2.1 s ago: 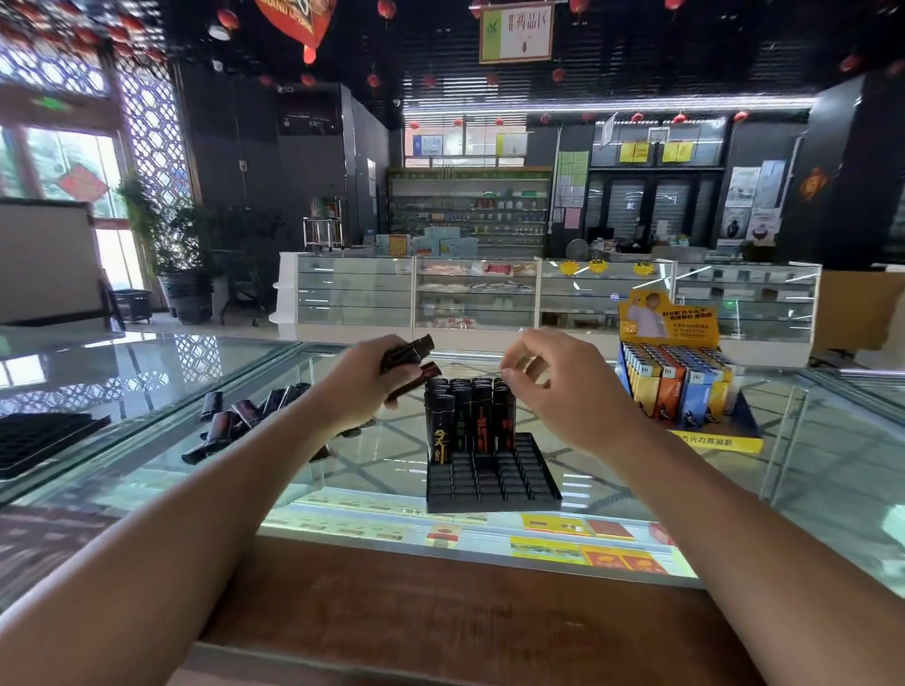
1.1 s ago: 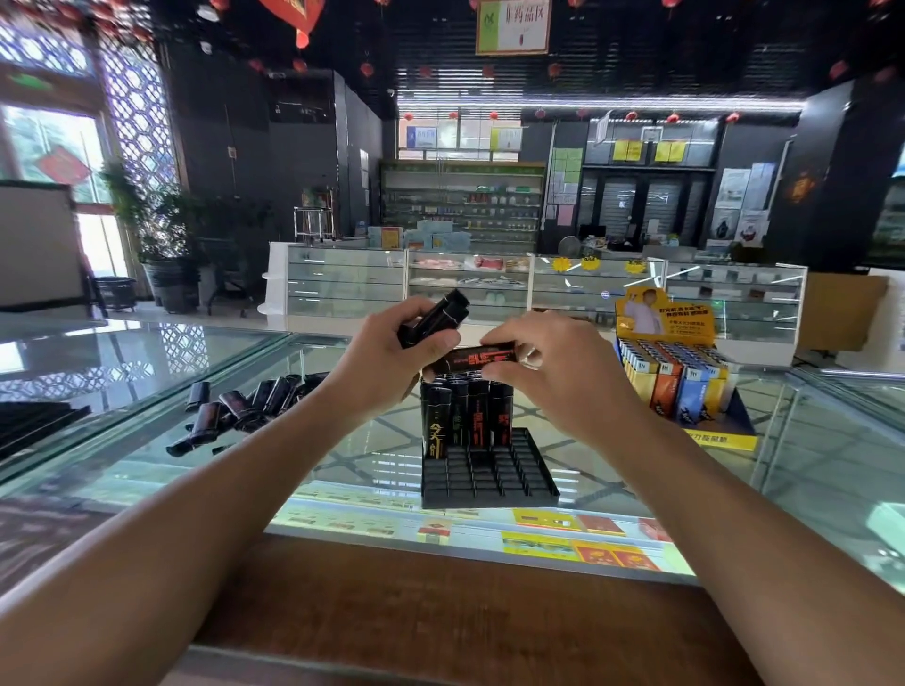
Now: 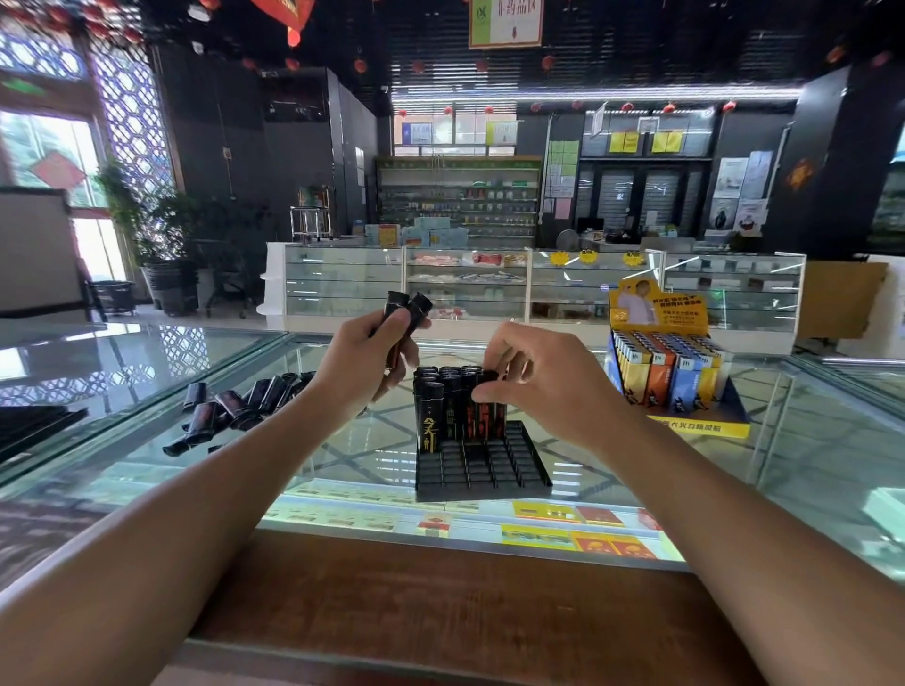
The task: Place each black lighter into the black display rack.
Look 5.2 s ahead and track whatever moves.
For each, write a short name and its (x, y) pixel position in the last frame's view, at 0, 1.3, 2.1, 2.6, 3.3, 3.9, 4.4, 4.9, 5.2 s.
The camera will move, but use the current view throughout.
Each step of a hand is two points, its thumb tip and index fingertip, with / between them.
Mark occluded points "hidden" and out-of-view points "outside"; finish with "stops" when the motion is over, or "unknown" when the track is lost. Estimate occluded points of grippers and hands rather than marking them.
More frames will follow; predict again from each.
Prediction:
black lighter with orange lettering: (409, 321) (503, 347) (495, 410) (497, 417) (497, 417) (497, 417) (497, 417) (497, 417) hidden
black lighter with red lettering: (394, 314) (399, 313) (414, 319) (458, 333) (477, 400) (475, 418) stops
black lighter with green lettering: hidden hidden hidden (392, 338) (376, 366) (393, 344) (441, 338) (468, 343) (455, 376)
left hand: (402, 314)/(424, 327) (418, 321)/(424, 327) (412, 325)/(431, 310) (440, 341)/(443, 342) (381, 342)/(407, 315) (408, 323)/(414, 314) (420, 313)/(431, 307) (389, 347)/(406, 338) (372, 383)/(348, 377)
right hand: (471, 394)/(489, 373) (517, 311)/(518, 308) (485, 373)/(500, 381) (483, 336)/(479, 301) (476, 362)/(467, 356) (474, 392)/(467, 377) (457, 349)/(475, 347) (463, 352)/(473, 299) (447, 386)/(453, 333)

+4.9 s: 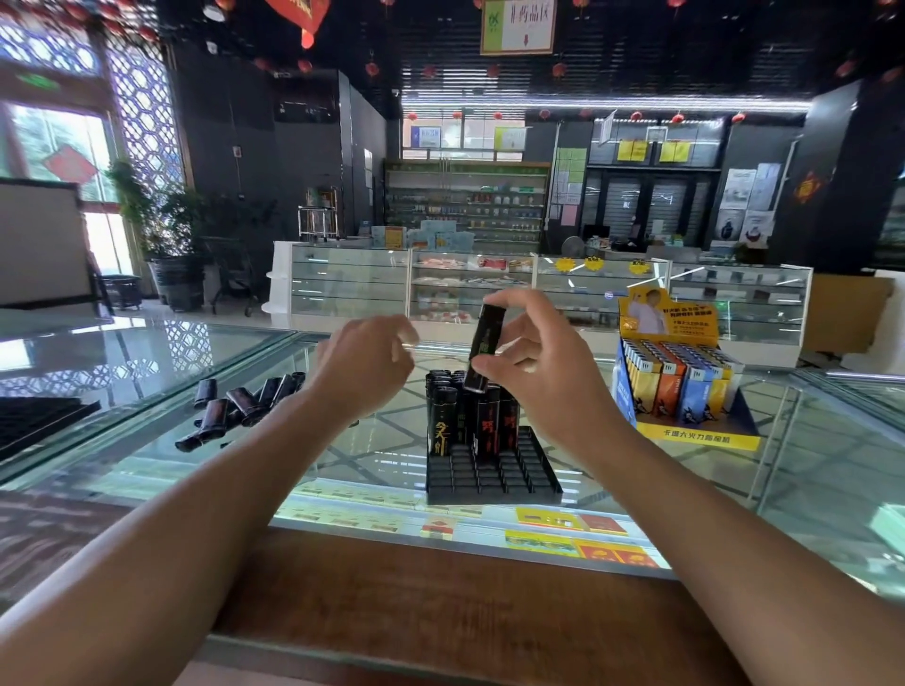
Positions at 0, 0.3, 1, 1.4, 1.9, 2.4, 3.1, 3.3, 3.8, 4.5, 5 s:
black lighter with green lettering: (484, 348) (470, 380) (462, 414) stops
black lighter with red-orange lettering: hidden hidden hidden hidden hidden hidden (399, 341) (427, 341) (449, 340) (510, 342) (530, 405)
black lighter with orange lettering: hidden hidden hidden hidden hidden hidden (364, 373) (383, 377) (395, 383) (392, 396) (384, 401)
black lighter with gold lettering: hidden hidden hidden hidden hidden hidden (359, 304) (378, 300) (388, 305) hidden hidden
left hand: (401, 350)/(418, 341) (383, 385)/(358, 378) (393, 396)/(332, 372) (378, 405)/(345, 383) (392, 385)/(348, 356) (345, 376)/(350, 338) (403, 300)/(383, 286) (425, 298)/(406, 280) (442, 304)/(423, 279) (420, 333)/(432, 319) (414, 344)/(423, 328)
right hand: (477, 357)/(489, 305) (459, 390)/(467, 338) (457, 403)/(459, 377) (459, 376)/(464, 369) (469, 379)/(468, 376) (470, 375)/(470, 373) (465, 357)/(469, 344) (453, 360)/(475, 339) (455, 362)/(470, 338) (528, 306)/(519, 295) (509, 363)/(527, 363)

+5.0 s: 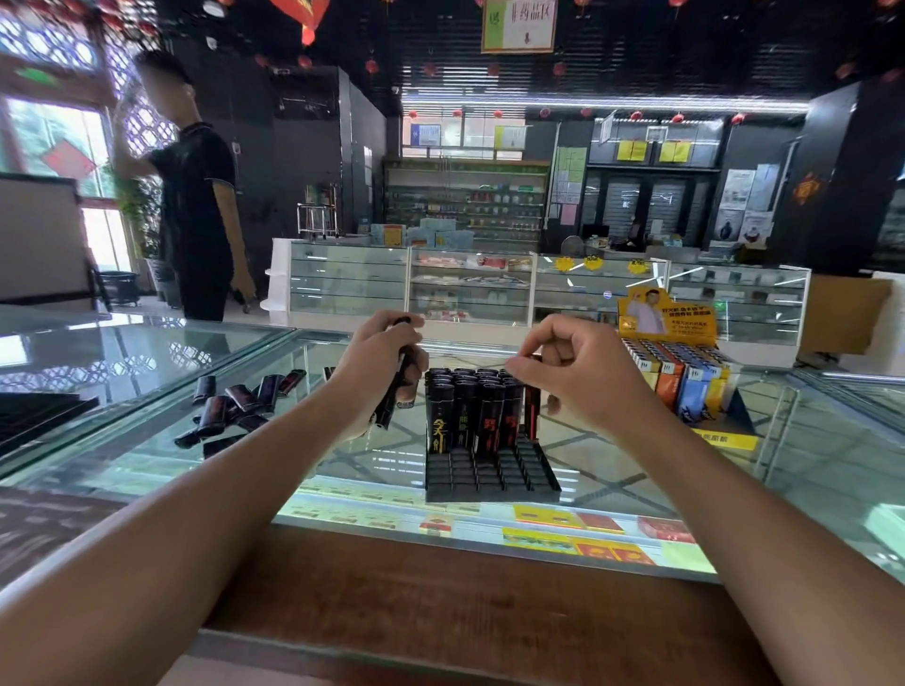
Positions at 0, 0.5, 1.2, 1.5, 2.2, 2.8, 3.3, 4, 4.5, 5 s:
black lighter with red-orange lettering: (530, 403) (509, 412) hidden hidden (512, 420) stops
black lighter with purple lettering: hidden hidden (435, 359) (459, 344) (471, 369) (549, 352) (530, 399) stops
black lighter with orange lettering: (385, 399) (386, 397) (413, 364) (410, 367) (402, 374) (410, 357) (404, 367) (404, 368) (406, 340) (464, 334)
black lighter with gold lettering: hidden hidden (398, 315) (393, 316) (386, 323) (377, 326) (376, 330) (377, 332) (368, 313) (405, 315)
left hand: (415, 342)/(424, 326) (410, 350)/(420, 328) (429, 322)/(422, 281) (424, 330)/(422, 289) (403, 356)/(403, 305) (401, 332)/(407, 322) (397, 332)/(407, 330) (399, 335)/(409, 333) (390, 307)/(404, 316) (434, 305)/(436, 326)
right hand: (509, 361)/(527, 361) (493, 397)/(533, 389) (418, 391)/(462, 362) (461, 358)/(469, 340) (482, 347)/(497, 335) (557, 312)/(544, 308) (533, 372)/(526, 368) (525, 422)/(519, 404) (530, 421)/(521, 411) (472, 353)/(483, 334)

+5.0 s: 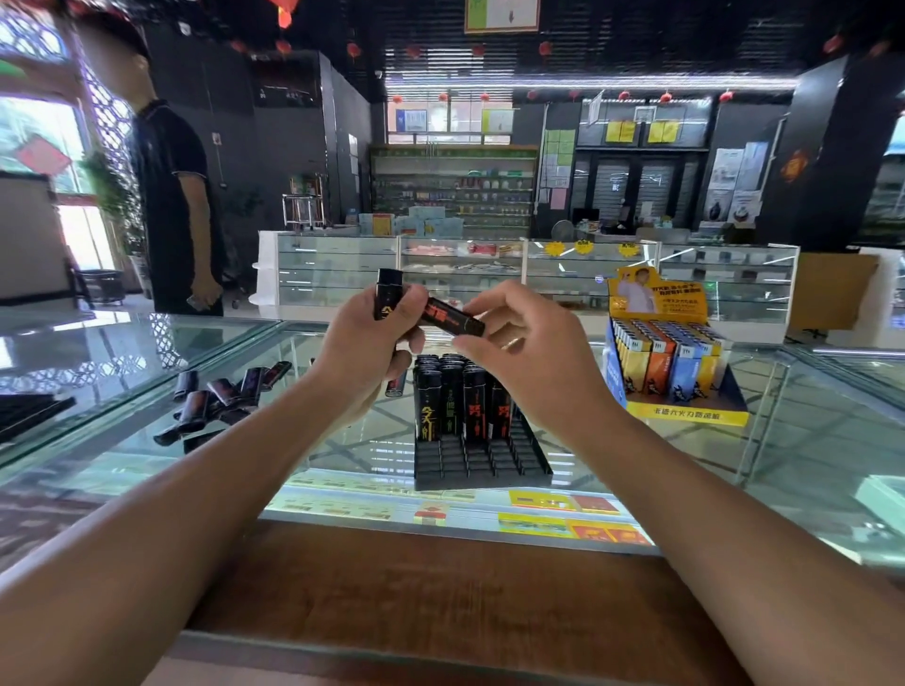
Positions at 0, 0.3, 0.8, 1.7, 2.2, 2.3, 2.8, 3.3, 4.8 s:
black lighter with orange lettering: (448, 317) (481, 323) (499, 407) stops
black lighter with gold lettering: (387, 300) (383, 303) (394, 328) (436, 331) (465, 337) (468, 336) (432, 400) (433, 411) (432, 413)
left hand: (417, 289)/(421, 311) (400, 291)/(423, 305) (394, 309)/(408, 313) (430, 316)/(431, 297) (423, 298)/(432, 304) (400, 307)/(413, 309) (419, 392)/(415, 369) (388, 391)/(381, 373) (396, 397)/(361, 388)
right hand: (458, 337)/(469, 316) (512, 296)/(492, 272) (505, 374)/(487, 370) (483, 329)/(486, 324) (463, 337)/(478, 292) (467, 339)/(474, 294) (431, 398)/(445, 361) (426, 403)/(447, 374) (448, 365)/(449, 370)

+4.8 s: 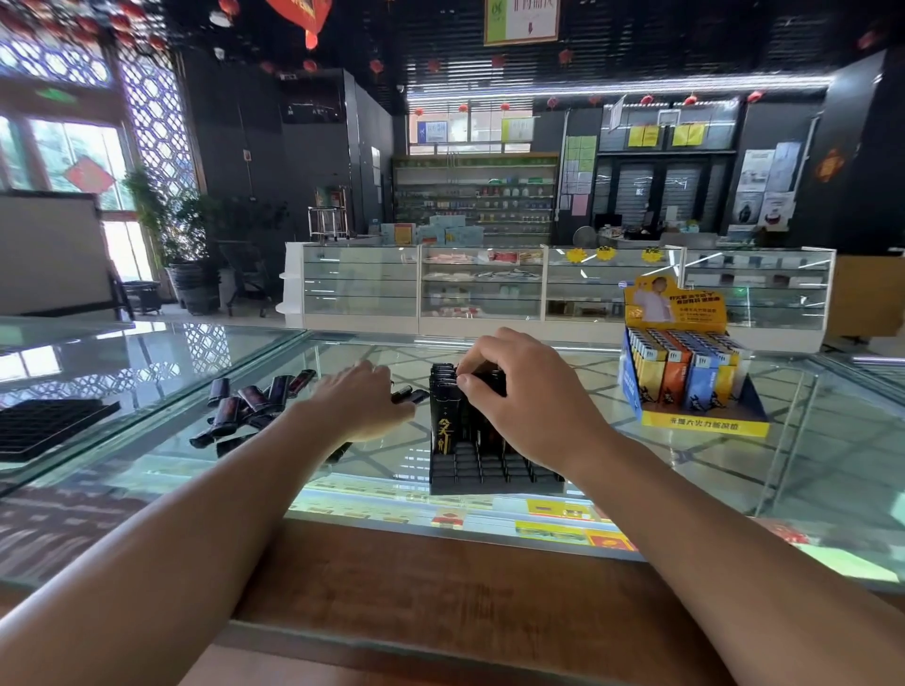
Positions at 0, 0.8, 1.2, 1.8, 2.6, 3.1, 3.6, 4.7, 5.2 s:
black lighter with green lettering: hidden hidden (418, 347) (491, 318) (505, 314) (506, 350) (475, 376) (466, 415) (464, 419)
black lighter with red lettering: hidden hidden hidden (424, 332) (431, 347) (435, 348) (434, 346) (436, 334) (460, 349)
black lighter with gold lettering: hidden hidden hidden hidden (404, 344) (406, 344) (406, 343) (409, 328) (431, 330)
left hand: (414, 404)/(380, 395) (415, 391)/(410, 383) (408, 363)/(419, 365) (438, 333)/(451, 312) (426, 339)/(433, 333) (431, 339)/(438, 332) (432, 337)/(436, 329) (434, 330)/(431, 311) (452, 335)/(460, 319)
right hand: (462, 374)/(462, 379) (463, 374)/(461, 378) (468, 365)/(466, 357) (511, 315)/(502, 308) (513, 334)/(518, 271) (491, 349)/(519, 312) (481, 354)/(491, 336) (459, 382)/(468, 371) (496, 338)/(493, 325)

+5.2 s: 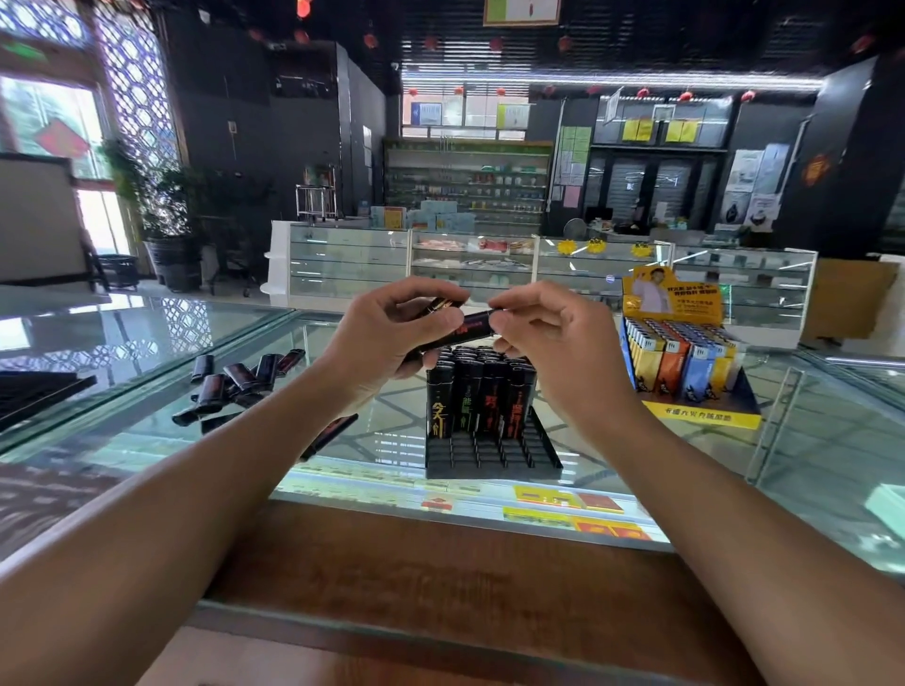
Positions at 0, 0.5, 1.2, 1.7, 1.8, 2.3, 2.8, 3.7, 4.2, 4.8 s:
black lighter with red lettering: (460, 331) (485, 356) (489, 408) stops
black lighter with green lettering: hidden hidden (443, 325) (476, 311) (473, 310) (478, 337) (481, 313) (476, 344) (462, 393) (462, 407)
black lighter with gold lettering: (431, 310) (407, 324) (427, 299) (427, 312) (426, 311) (439, 313) (424, 321) (418, 325) (411, 319) (433, 314)
left hand: (453, 316)/(461, 300) (413, 300)/(441, 297) (437, 301)/(438, 285) (454, 329)/(458, 285) (451, 326)/(457, 283) (456, 324)/(464, 295) (431, 313)/(451, 293) (415, 320)/(445, 294) (408, 314)/(422, 282) (421, 302)/(418, 286)
right hand: (498, 320)/(496, 307) (505, 317)/(505, 319) (491, 340)/(494, 321) (511, 310)/(508, 304) (506, 315)/(506, 307) (467, 355)/(471, 327) (479, 332)/(471, 260) (472, 353)/(480, 303) (450, 399)/(460, 354) (453, 355)/(475, 312)

